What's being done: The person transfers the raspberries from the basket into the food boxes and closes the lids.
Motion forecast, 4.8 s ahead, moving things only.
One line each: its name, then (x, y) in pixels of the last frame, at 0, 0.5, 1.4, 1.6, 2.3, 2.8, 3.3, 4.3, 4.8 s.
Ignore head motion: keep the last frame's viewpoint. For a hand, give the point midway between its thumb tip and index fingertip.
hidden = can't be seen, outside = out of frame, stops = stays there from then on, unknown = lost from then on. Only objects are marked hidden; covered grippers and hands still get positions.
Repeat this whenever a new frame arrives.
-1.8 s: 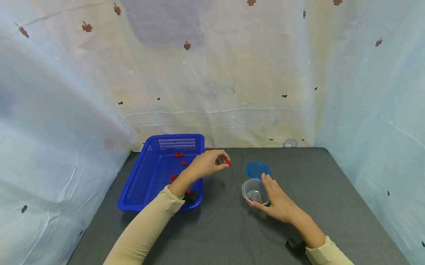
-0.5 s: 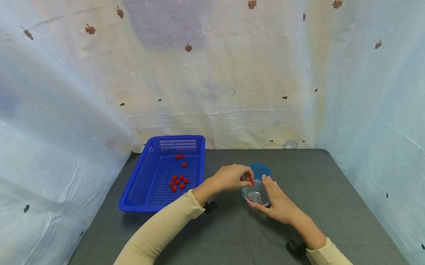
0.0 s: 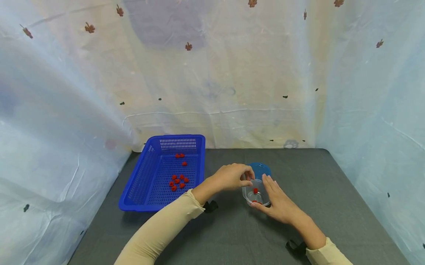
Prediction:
left hand: (250, 183) (241, 174) (218, 155) (212, 152) (194, 150) (188, 152) (185, 158) (180, 164) (181, 165)

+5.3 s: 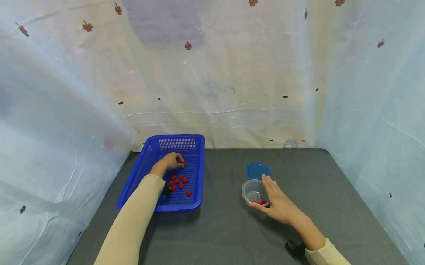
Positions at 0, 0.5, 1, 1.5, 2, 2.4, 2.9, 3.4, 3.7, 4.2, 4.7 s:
red raspberry: (185, 164) (184, 164) (184, 164) (183, 159) (184, 146) (190, 142) (198, 145) (209, 150) (215, 153) (225, 160) (234, 164)
left hand: (180, 166) (179, 166) (180, 166) (179, 160) (181, 148) (186, 143) (194, 145) (206, 152) (211, 156) (221, 162) (230, 165)

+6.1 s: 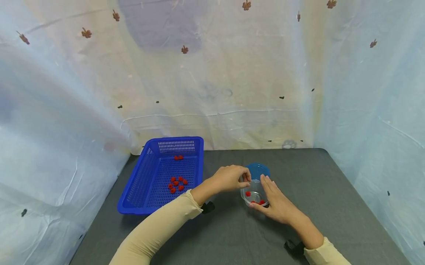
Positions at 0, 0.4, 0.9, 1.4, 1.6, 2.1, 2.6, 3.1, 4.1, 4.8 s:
left hand: (247, 185) (243, 180) (233, 168) (219, 160) (213, 156) (200, 151) (191, 151) (183, 152) (178, 158) (178, 160)

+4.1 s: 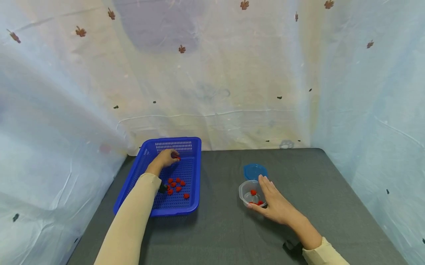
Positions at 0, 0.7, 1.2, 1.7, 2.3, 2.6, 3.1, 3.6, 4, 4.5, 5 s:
red raspberry: (179, 158) (179, 158) (178, 159) (179, 159) (180, 158) (181, 156) (185, 153) (191, 151) (199, 152) (207, 154) (218, 160)
left hand: (175, 158) (175, 161) (176, 163) (175, 163) (177, 159) (178, 157) (183, 154) (189, 153) (197, 153) (205, 157) (216, 163)

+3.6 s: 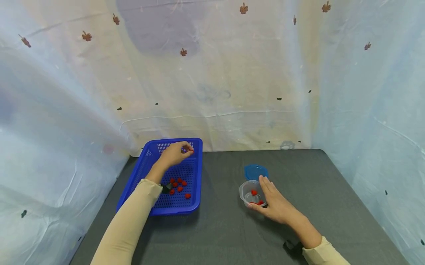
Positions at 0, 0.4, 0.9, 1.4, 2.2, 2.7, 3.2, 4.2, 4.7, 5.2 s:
red raspberry: (192, 151) (200, 152) (208, 154) (219, 160) (230, 166) (241, 172) (249, 180) (248, 193) stops
left hand: (190, 153) (198, 153) (206, 158) (217, 163) (228, 169) (239, 173) (246, 182) (239, 174) (222, 162) (205, 153)

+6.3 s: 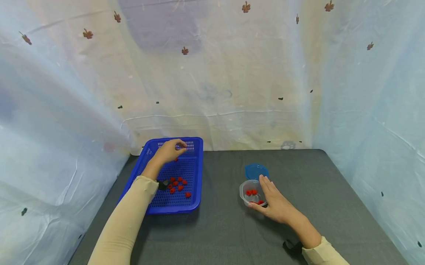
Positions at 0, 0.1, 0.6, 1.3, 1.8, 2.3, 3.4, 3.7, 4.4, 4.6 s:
red raspberry: (176, 160) (176, 160) (176, 160) (176, 160) (176, 160) (175, 161) (175, 161) (177, 157) (183, 153) (187, 152)
left hand: (183, 149) (182, 149) (176, 153) (172, 158) (172, 160) (171, 163) (171, 161) (173, 158) (180, 154) (184, 153)

